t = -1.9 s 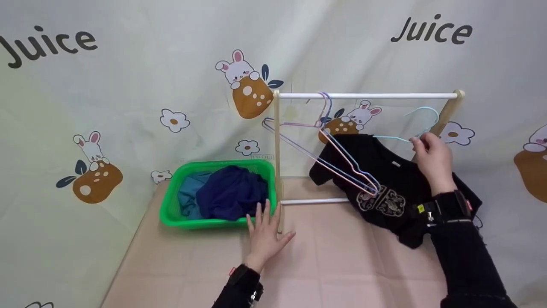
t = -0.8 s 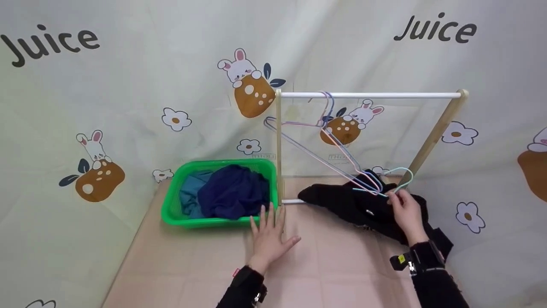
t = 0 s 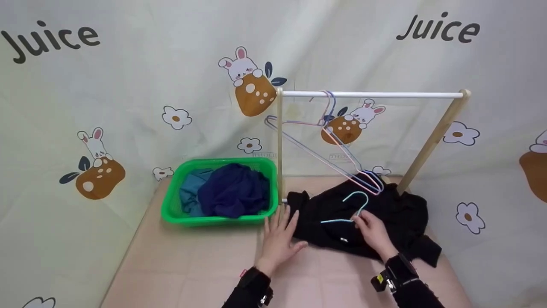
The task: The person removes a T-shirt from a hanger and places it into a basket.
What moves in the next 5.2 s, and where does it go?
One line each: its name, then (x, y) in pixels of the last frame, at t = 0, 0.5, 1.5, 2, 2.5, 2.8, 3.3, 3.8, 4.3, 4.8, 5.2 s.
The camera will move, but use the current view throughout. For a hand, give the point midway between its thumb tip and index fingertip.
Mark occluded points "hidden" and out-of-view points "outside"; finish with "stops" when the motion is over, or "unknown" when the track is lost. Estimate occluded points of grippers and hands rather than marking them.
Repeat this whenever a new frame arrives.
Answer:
black T-shirt: (363, 218) (359, 216) (352, 217) (350, 219) (348, 218) (345, 218) (343, 219) (349, 221) stops
light blue wire hanger: (349, 222) (338, 228) (346, 221) (341, 220) (334, 218) (329, 212) (329, 198) (356, 180) (398, 161) (409, 154) (402, 152)
left hand: (298, 229) (297, 234) (273, 222) (269, 223) (276, 229) (281, 238) (283, 248) (287, 240) stops
right hand: (351, 221) (338, 227) (354, 223) (357, 218) (348, 217) (343, 211) (343, 199) (376, 184) (420, 166) (431, 155) (422, 148)

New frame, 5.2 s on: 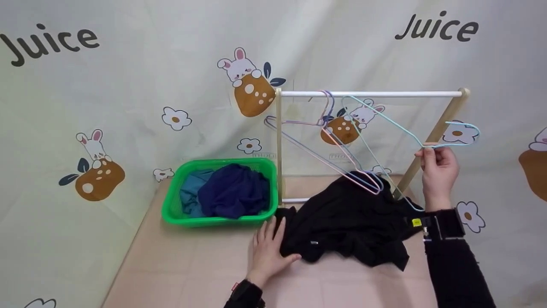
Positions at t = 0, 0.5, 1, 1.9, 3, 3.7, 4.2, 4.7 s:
black T-shirt: (349, 221) (349, 221) (349, 221) (348, 221) (343, 220) (268, 192) (245, 165) (215, 170)
light blue wire hanger: (402, 151) (398, 142) (393, 139) (400, 142) stops
right hand: (421, 147) (410, 127) (402, 124) (401, 142) (400, 181) (402, 190) (401, 197) (398, 200)

